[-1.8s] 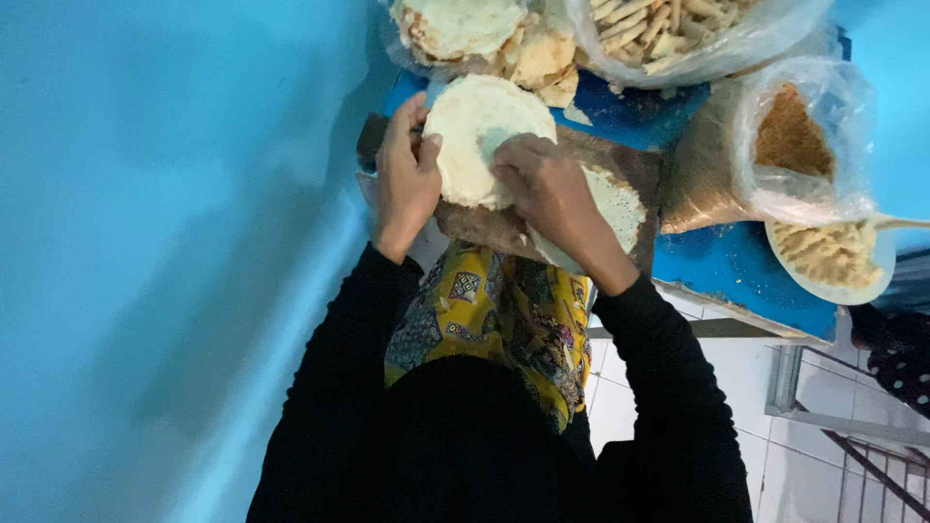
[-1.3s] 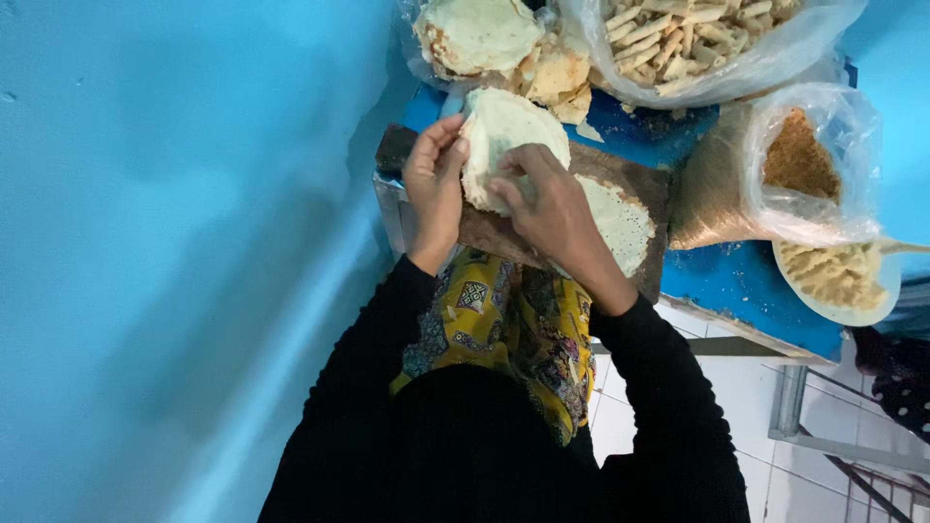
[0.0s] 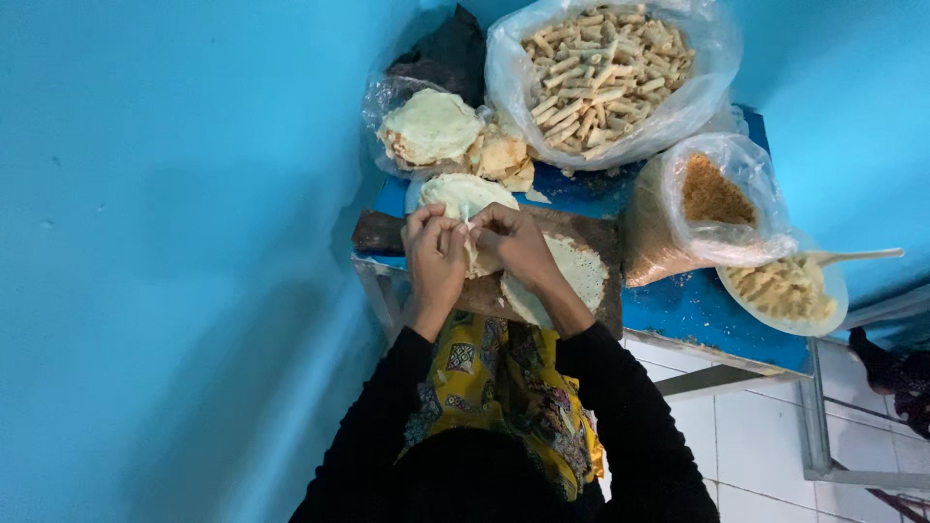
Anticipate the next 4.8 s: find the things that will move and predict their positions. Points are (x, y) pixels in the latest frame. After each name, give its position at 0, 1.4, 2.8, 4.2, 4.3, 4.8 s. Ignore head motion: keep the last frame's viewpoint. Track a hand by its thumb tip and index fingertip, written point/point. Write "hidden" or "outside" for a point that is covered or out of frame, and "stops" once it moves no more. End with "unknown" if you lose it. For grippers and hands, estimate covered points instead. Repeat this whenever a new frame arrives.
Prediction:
stack of round pale wrappers: (468, 211) (452, 218) (474, 219) (452, 199) stops
thin round pale wrapper: (471, 212) (450, 195) (588, 183) (549, 272) (546, 275) (540, 278)
left hand: (463, 228)/(456, 229) (460, 218)/(448, 222) (470, 212)/(415, 175) (438, 185)/(407, 153) (439, 190)/(411, 157) (442, 188)/(414, 158)
right hand: (471, 231)/(471, 232) (476, 220)/(479, 205) (627, 158)/(616, 149) (574, 234)/(566, 243) (572, 239)/(566, 245) (582, 263)/(590, 221)

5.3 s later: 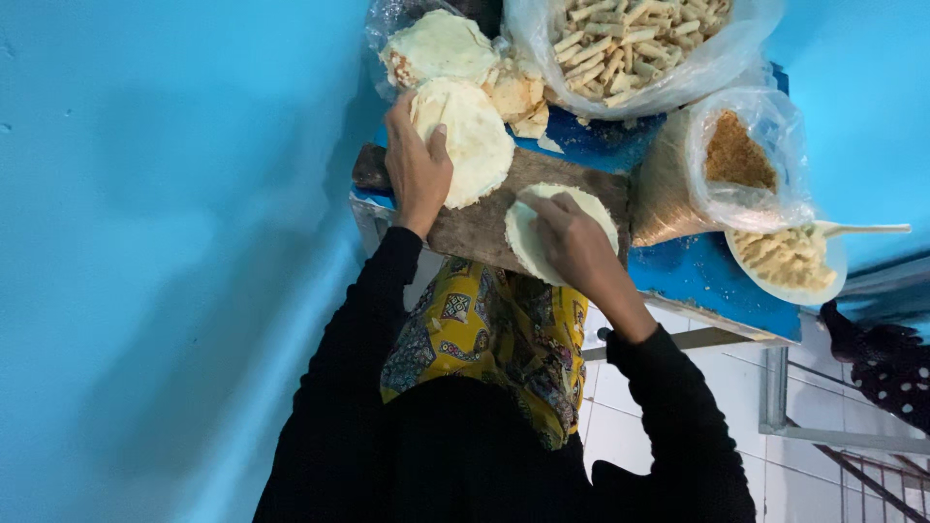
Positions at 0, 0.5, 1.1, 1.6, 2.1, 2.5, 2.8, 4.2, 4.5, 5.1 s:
stack of round pale wrappers: (461, 141) (457, 138) (467, 145) (456, 140) (450, 142) (453, 143) (455, 143) (467, 119) (472, 118) (480, 115)
thin round pale wrapper: hidden hidden (500, 147) (519, 152) (634, 178) (544, 229) (545, 229) (555, 230) stops
left hand: (442, 128)/(415, 91) (415, 106)/(419, 96) (441, 122)/(444, 101) (409, 122)/(414, 109) (401, 129)/(393, 107) (408, 131)/(398, 111) (407, 131)/(403, 112) (444, 127)/(447, 102) (457, 129)/(454, 105) (497, 149)/(469, 100)
right hand: (536, 225)/(521, 199) (525, 185)/(520, 164) (503, 137)/(515, 133) (544, 129)/(550, 132) (632, 138)/(635, 136) (569, 199)/(578, 193) (588, 207)/(595, 194) (469, 163)/(485, 148) (469, 163)/(485, 154) (507, 151)/(506, 151)

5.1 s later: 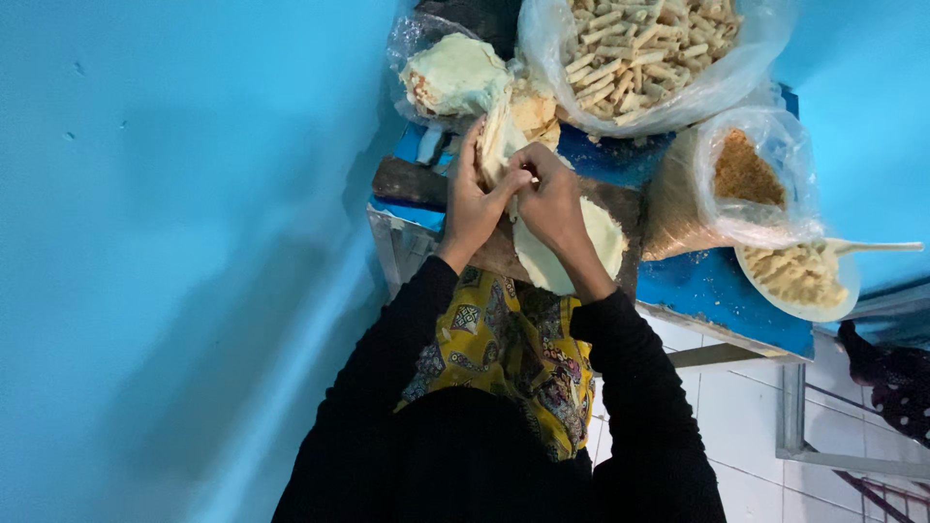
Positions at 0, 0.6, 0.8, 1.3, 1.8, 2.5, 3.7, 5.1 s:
stack of round pale wrappers: (496, 134) (495, 127) (491, 124) (470, 139) (466, 153) (469, 159) (471, 157) (502, 142)
thin round pale wrapper: hidden (510, 172) (511, 168) (505, 154) (613, 154) (561, 242) (569, 246) (569, 246)
left hand: (511, 166)/(486, 120) (488, 156)/(484, 122) (481, 154)/(474, 121) (488, 148)/(445, 122) (429, 141)/(411, 131) (438, 145)/(419, 130) (443, 141)/(427, 131) (497, 160)/(492, 122)
right hand: (521, 169)/(520, 168) (505, 159)/(512, 142) (514, 153)/(519, 154) (503, 139)/(509, 141) (638, 125)/(636, 118) (589, 223)/(579, 209) (559, 280)/(562, 277) (516, 155)/(518, 157)

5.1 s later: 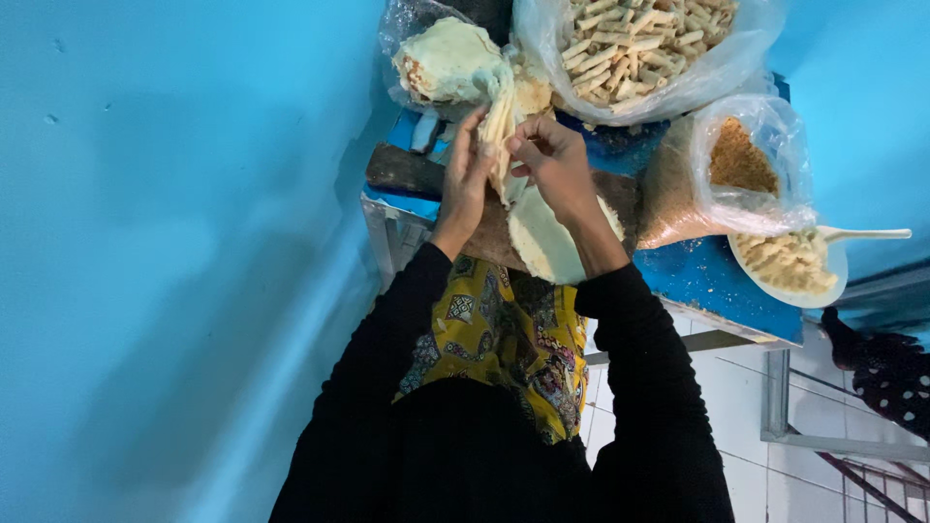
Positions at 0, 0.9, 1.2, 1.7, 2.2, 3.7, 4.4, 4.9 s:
stack of round pale wrappers: (497, 128) (467, 145) (465, 146) (466, 145) (473, 146) (483, 145) (479, 159) (479, 159)
thin round wrapper with a small hole: (510, 145) (642, 176) (577, 223) (560, 235) stops
thin round pale wrapper: hidden hidden hidden hidden hidden (672, 204) (572, 363) (575, 356)
left hand: (491, 146)/(487, 108) (444, 141)/(418, 120) (444, 144)/(415, 123) (445, 145)/(417, 123) (451, 140)/(432, 122) (475, 158)/(428, 113) (585, 402)/(576, 348) (567, 389)/(559, 373)
right hand: (510, 141)/(512, 144) (648, 126)/(651, 115) (615, 175)/(614, 187) (596, 203)/(595, 203) (605, 212)/(615, 185) (708, 187)/(714, 177) (581, 373)/(575, 357) (578, 378)/(568, 373)

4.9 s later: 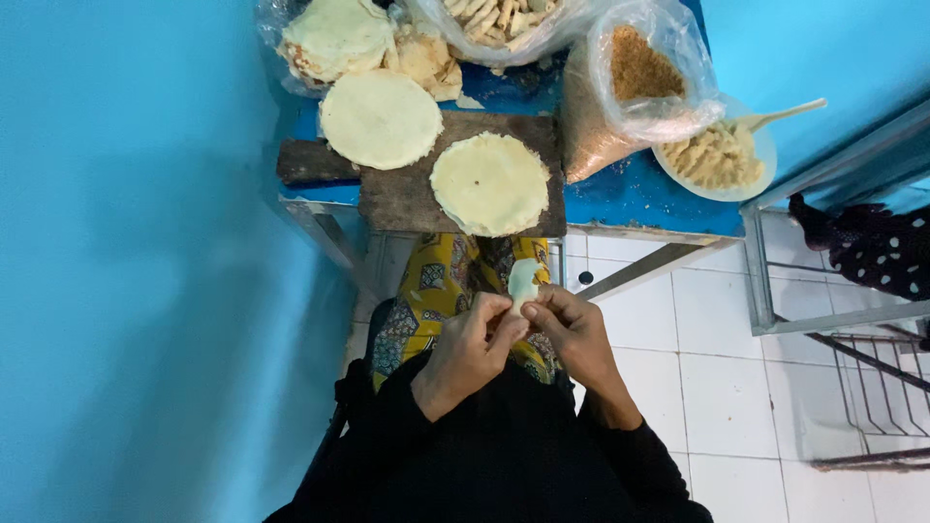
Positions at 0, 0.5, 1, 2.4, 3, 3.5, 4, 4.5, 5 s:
thin round pale wrapper: (522, 288) (509, 293) (501, 298) (521, 315) (414, 84) (410, 85) (407, 79) (411, 83) (411, 86)
left hand: (518, 319)/(508, 307) (507, 309)/(504, 303) (504, 306)/(501, 301) (517, 310)/(513, 263) (405, 88)/(382, 54) (399, 102)/(390, 72) (401, 93)/(394, 72) (401, 99)/(396, 79) (400, 101)/(395, 82)
right hand: (530, 308)/(521, 306) (524, 305)/(520, 308) (520, 309)/(520, 303) (543, 302)/(539, 299) (532, 145)/(539, 119) (534, 147)/(529, 142) (534, 144)/(529, 139) (525, 140)/(524, 122) (521, 174)/(510, 176)

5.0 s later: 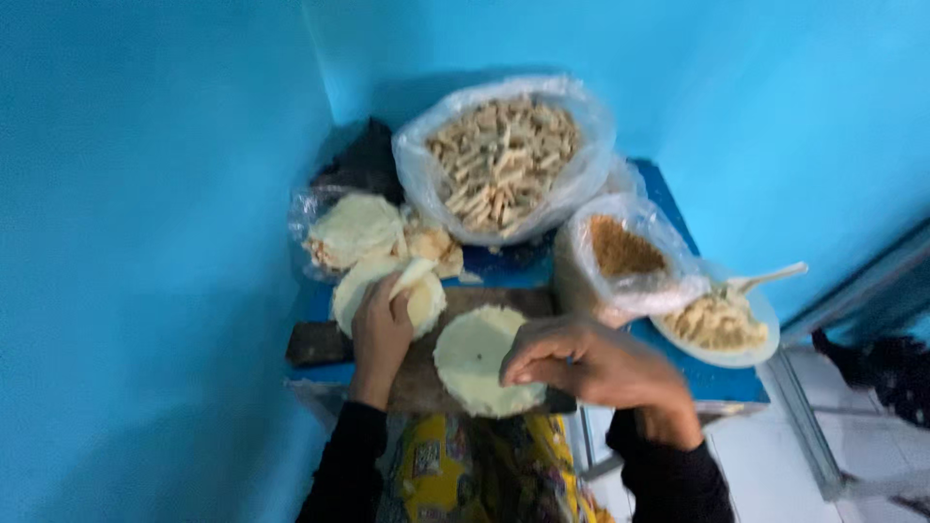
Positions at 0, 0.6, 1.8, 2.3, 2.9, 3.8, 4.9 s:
thin round pale wrapper: (413, 279) (412, 277) (414, 279) (414, 278) (414, 278) (414, 277) (471, 345)
left hand: (402, 293)/(398, 276) (403, 290)/(399, 273) (401, 295)/(398, 278) (402, 291)/(399, 273) (402, 290)/(398, 273) (401, 285)/(398, 272) (454, 334)/(457, 317)
right hand: (517, 382)/(506, 382) (502, 323)/(497, 327) (505, 326)/(501, 330) (506, 321)/(503, 327) (504, 324)/(500, 329) (509, 312)/(505, 313) (490, 313)/(489, 305)

